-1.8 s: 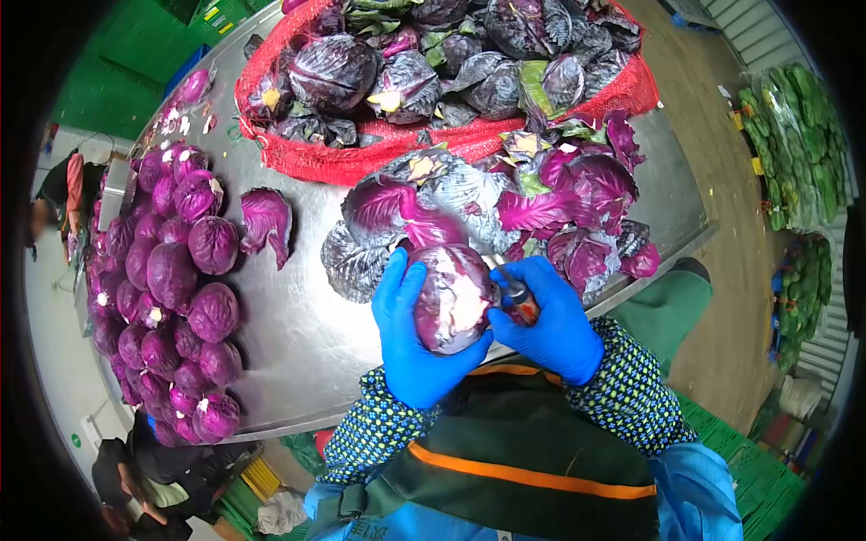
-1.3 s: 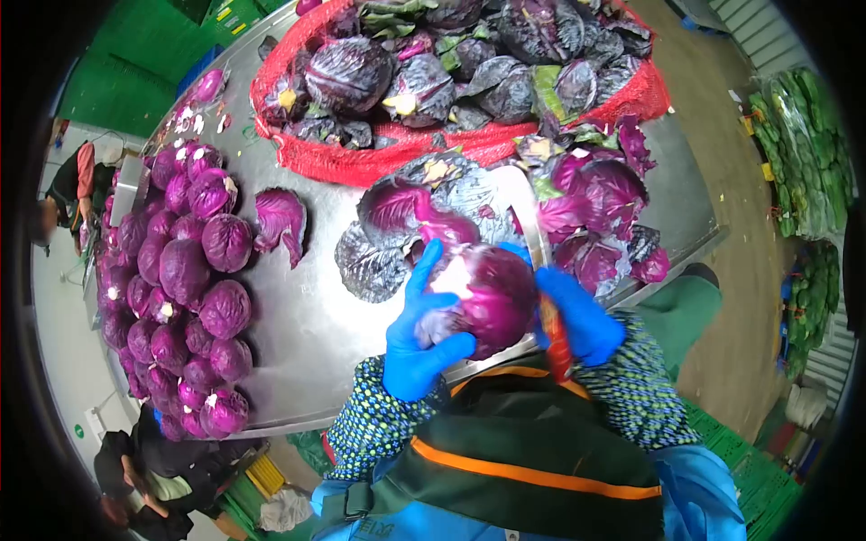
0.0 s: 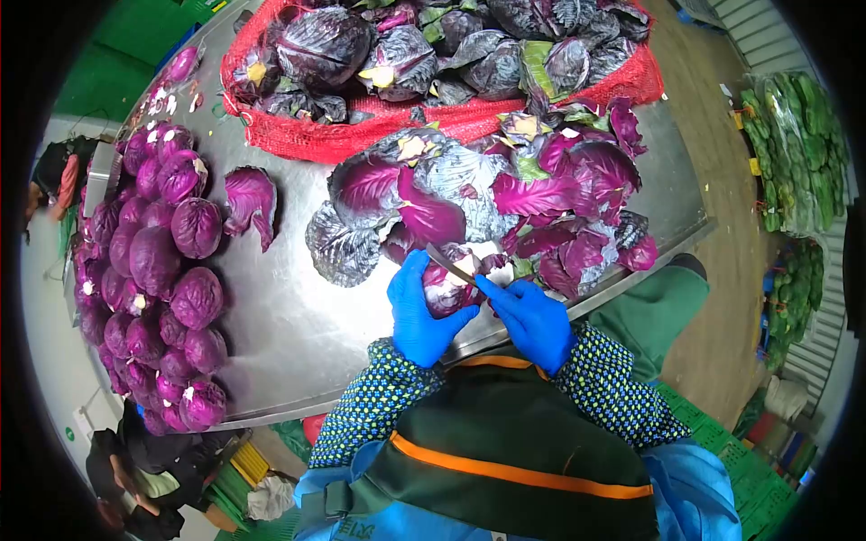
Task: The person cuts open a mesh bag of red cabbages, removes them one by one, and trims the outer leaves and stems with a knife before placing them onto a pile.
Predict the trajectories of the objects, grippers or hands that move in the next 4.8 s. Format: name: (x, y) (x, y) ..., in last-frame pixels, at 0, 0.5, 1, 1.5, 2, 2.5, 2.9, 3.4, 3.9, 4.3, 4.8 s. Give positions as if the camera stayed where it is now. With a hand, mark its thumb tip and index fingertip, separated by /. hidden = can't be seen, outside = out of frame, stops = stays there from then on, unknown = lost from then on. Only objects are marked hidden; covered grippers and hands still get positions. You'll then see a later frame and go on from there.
red cabbage: (456, 281) (440, 287) (414, 278) (436, 305) (409, 292) (398, 301) (417, 299) (415, 300) (424, 315) (356, 269) (138, 263)
curved knife with red handle: (463, 275) (469, 223) (498, 226) (525, 242) (490, 225) (544, 186) (513, 233) (500, 287) (511, 240) (575, 251) (619, 218)
left hand: (471, 311)/(423, 252) (461, 331)/(415, 264) (447, 323)/(406, 289) (425, 370)/(371, 259) (460, 357)/(323, 262) (328, 338)/(354, 269) (424, 376)/(357, 233) (436, 394)/(350, 241) (444, 396)/(385, 271) (312, 284)/(385, 234) (121, 279)/(137, 243)
right hand: (503, 311)/(482, 280) (470, 250)/(477, 241) (480, 295)/(481, 258) (512, 246)/(498, 239) (483, 303)/(483, 236) (534, 248)/(544, 196) (490, 306)/(487, 254) (493, 306)/(485, 263) (500, 314)/(497, 267) (568, 299)/(556, 280) (586, 230)/(585, 219)

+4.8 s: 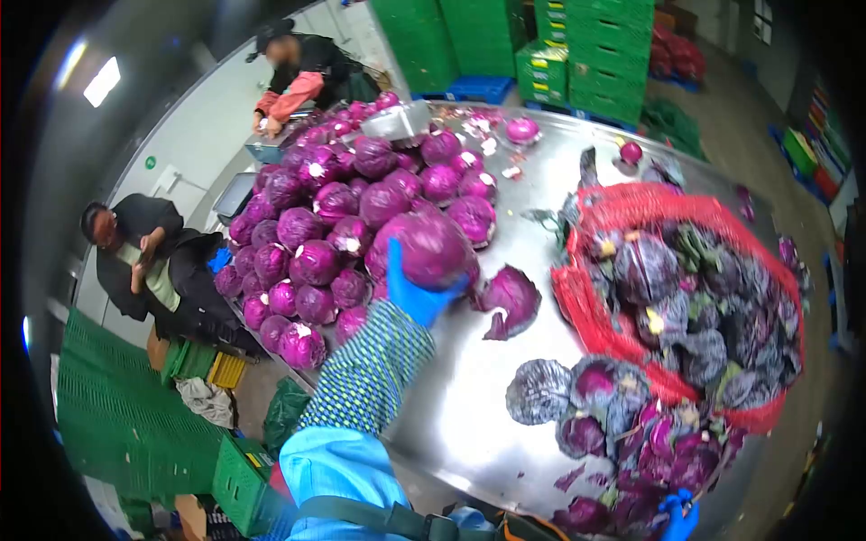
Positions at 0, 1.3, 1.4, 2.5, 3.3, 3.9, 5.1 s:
red cabbage with dark outer leaves: (645, 268) (645, 267) (643, 268) (608, 438) (621, 456) (623, 473) (601, 472)
curved knife with red handle: (693, 498) (677, 245) (676, 238) (609, 471) (665, 459) (655, 464) (622, 482)
left hand: (405, 245)/(430, 235) (656, 280)/(624, 272) (649, 275)/(626, 275) (602, 459)/(616, 409) (602, 471)/(626, 418) (621, 495)/(643, 461) (601, 493)/(606, 438)
right hand: (673, 495)/(677, 489) (672, 258)/(671, 255) (669, 256)/(667, 255) (604, 476)/(612, 475) (645, 476)/(663, 456) (646, 485)/(651, 471) (622, 501)/(636, 480)

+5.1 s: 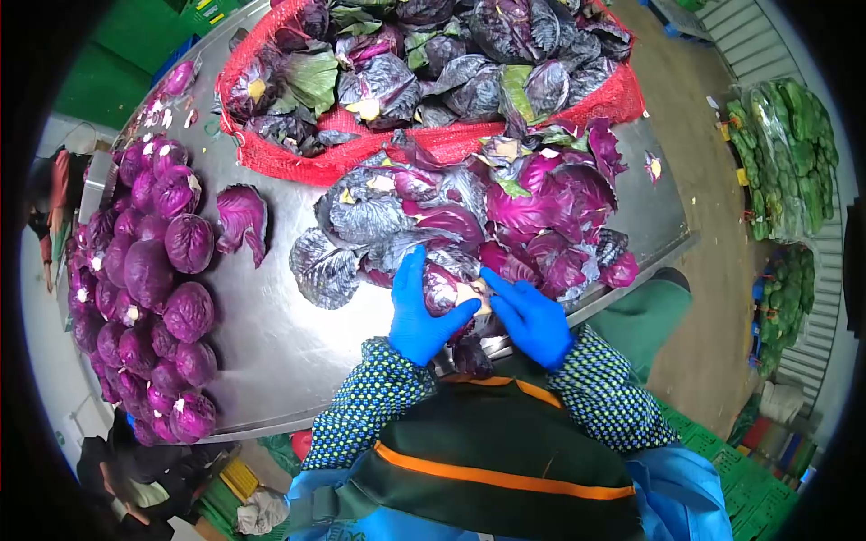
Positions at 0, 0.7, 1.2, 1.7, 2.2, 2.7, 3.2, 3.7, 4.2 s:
red cabbage with dark outer leaves: (449, 287) (456, 300) (471, 272) (458, 282) (446, 301) (398, 269) (396, 283) (407, 293) (372, 286)
curved knife with red handle: (479, 281) (533, 199) (508, 219) (478, 265) (468, 246) (440, 261) (433, 268) (493, 201) (569, 230)
left hand: (471, 308)/(416, 251) (454, 324)/(429, 283) (478, 328)/(454, 262) (474, 318)/(431, 246) (458, 343)/(421, 272) (441, 333)/(342, 260) (442, 343)/(332, 273) (437, 349)/(330, 277) (322, 320)/(367, 265)
right hand: (502, 300)/(495, 266) (497, 201)/(499, 198) (494, 246)/(496, 237) (512, 305)/(504, 270) (477, 276)/(486, 252) (503, 287)/(501, 228) (482, 310)/(464, 249) (483, 291)/(483, 225) (545, 240)/(545, 240)

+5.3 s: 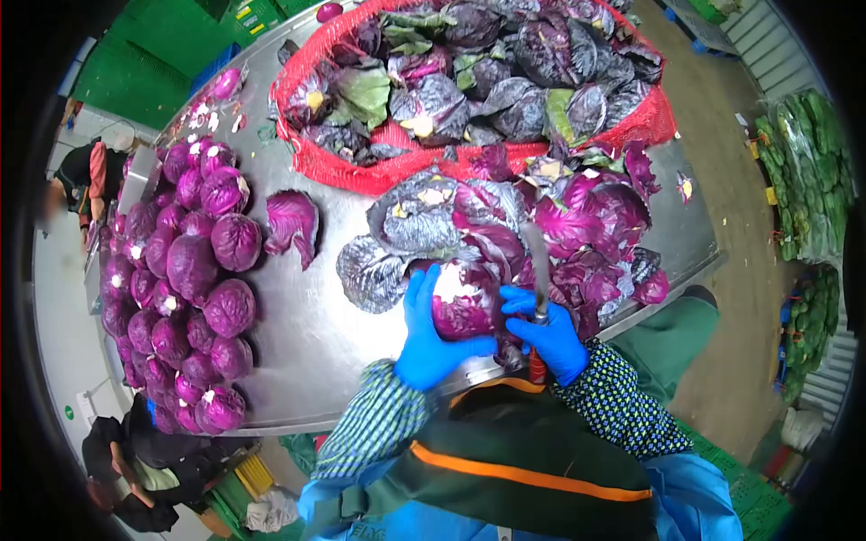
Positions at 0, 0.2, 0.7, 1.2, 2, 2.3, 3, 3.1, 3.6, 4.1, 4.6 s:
red cabbage with dark outer leaves: (467, 300) (466, 306) (480, 299) (486, 297) (476, 300) (474, 292) (441, 312) (437, 296) (480, 341) (472, 320) (457, 313)
curved knife with red handle: (540, 291) (530, 262) (489, 278) (561, 252) (482, 294) (489, 267) (522, 233) (490, 255) (544, 207) (560, 222) (552, 223)
left hand: (479, 348)/(427, 272) (488, 343)/(437, 283) (505, 322)/(451, 272) (510, 318)/(457, 272) (499, 322)/(446, 275) (499, 317)/(447, 273) (474, 362)/(408, 302) (477, 350)/(411, 295) (487, 397)/(437, 306) (495, 380)/(415, 271) (480, 370)/(399, 272)
right hand: (509, 319)/(513, 286) (533, 305)/(536, 273) (517, 318)/(511, 287) (545, 282)/(552, 254) (528, 321)/(505, 294) (524, 291)/(509, 258) (496, 275)/(509, 238) (488, 304)/(493, 246) (533, 242)/(528, 221) (533, 252)/(535, 246) (562, 290)/(545, 261)

